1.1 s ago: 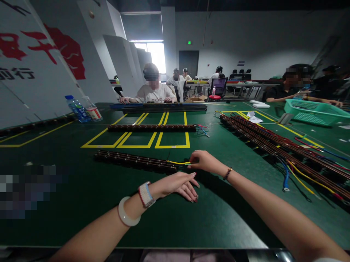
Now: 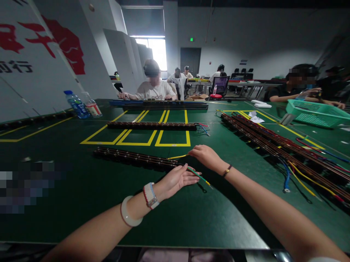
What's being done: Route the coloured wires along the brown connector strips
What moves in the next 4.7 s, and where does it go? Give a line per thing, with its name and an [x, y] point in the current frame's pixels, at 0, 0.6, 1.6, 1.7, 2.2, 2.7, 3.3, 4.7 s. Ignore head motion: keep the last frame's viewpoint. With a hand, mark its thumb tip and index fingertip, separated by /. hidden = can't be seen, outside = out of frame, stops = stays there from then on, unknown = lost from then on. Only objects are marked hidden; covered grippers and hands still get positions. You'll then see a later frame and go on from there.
left hand: [188, 165]/[193, 169] [188, 166]/[194, 169] [185, 173]/[175, 180] [188, 174]/[176, 181] [198, 181]/[181, 192] [191, 165]/[194, 171] [185, 163]/[192, 165] [187, 166]/[187, 181]
right hand: [192, 156]/[189, 155] [191, 154]/[188, 150] [193, 164]/[190, 160] [191, 162]/[189, 159] [184, 175]/[186, 161] [188, 164]/[185, 163] [193, 168]/[192, 162] [193, 155]/[191, 152]

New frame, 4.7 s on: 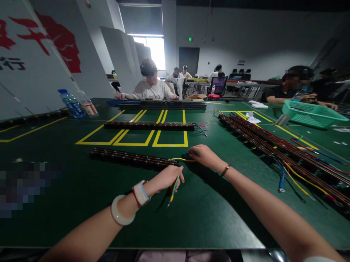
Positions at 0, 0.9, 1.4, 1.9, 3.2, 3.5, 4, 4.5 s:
left hand: [184, 167]/[184, 182] [195, 189]/[186, 190] [188, 165]/[193, 175] [181, 163]/[187, 164] [184, 165]/[188, 164] [184, 165]/[187, 167] [185, 167]/[185, 173] [182, 173]/[173, 178]
right hand: [190, 156]/[189, 153] [183, 176]/[185, 161] [185, 164]/[184, 165] [185, 167]/[183, 168] [191, 157]/[189, 158] [189, 159]/[188, 159] [189, 155]/[185, 149] [186, 160]/[184, 157]

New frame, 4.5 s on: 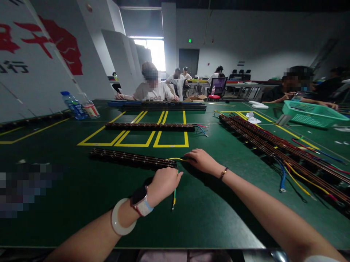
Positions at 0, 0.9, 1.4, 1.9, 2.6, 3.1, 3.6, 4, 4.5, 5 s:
short brown connector strip with yellow and green wires: [135, 159] [134, 159] [134, 159] [134, 159] [134, 158] [136, 160] [132, 159] [127, 161] [121, 149] [125, 131]
left hand: [183, 173]/[174, 179] [190, 167]/[194, 174] [185, 164]/[191, 166] [186, 164]/[193, 168] [189, 169]/[194, 171] [182, 175]/[176, 184] [195, 185]/[186, 183] [194, 187]/[186, 188] stops
right hand: [187, 161]/[185, 157] [187, 165]/[183, 164] [188, 168]/[187, 165] [190, 155]/[189, 153] [191, 152]/[189, 152] [191, 158]/[187, 157] [182, 163]/[180, 156] [176, 165]/[171, 161] [164, 152]/[167, 147] [155, 135]/[159, 132]

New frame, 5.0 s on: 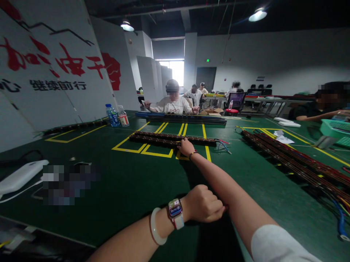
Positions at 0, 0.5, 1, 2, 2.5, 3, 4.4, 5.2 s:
brown connector strip with blue, yellow and green wires: [278, 160] [278, 160] [284, 162] [238, 149] [161, 167] [158, 167] [162, 168] [161, 168]
left hand: [224, 210]/[214, 208] [224, 208]/[215, 209] [224, 206]/[214, 206] [227, 222]/[217, 217] [228, 229]/[216, 224] [225, 216]/[212, 218] [208, 178]/[217, 185] [207, 182]/[210, 186]
right hand: [177, 147]/[181, 144] [226, 157]/[228, 148] [299, 184]/[314, 182] [261, 166]/[268, 160] [178, 174]/[183, 167] [192, 180]/[193, 165] [207, 178]/[210, 182] [212, 197]/[210, 194]

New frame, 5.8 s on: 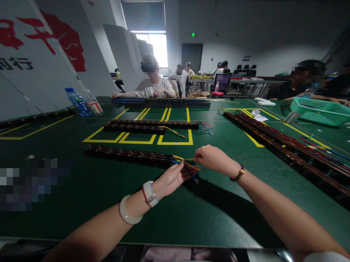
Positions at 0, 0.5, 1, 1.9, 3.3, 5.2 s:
left hand: [186, 162]/[190, 162] [185, 164]/[187, 167] [186, 164]/[189, 167] [188, 166]/[195, 165] [185, 174]/[178, 180] unknown
right hand: [198, 157]/[198, 160] [192, 151]/[194, 153] [188, 174]/[196, 172] [150, 155]/[149, 154] [203, 159]/[198, 154] [185, 159]/[182, 154]

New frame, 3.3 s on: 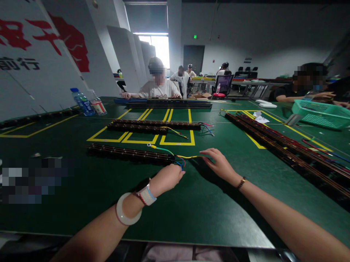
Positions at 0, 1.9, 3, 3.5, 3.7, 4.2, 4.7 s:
right hand: [204, 159]/[200, 154] [188, 159]/[185, 153] [192, 164]/[189, 163] [190, 165]/[189, 170] [194, 164]/[194, 166] [190, 175]/[188, 173] [191, 177]/[196, 170]

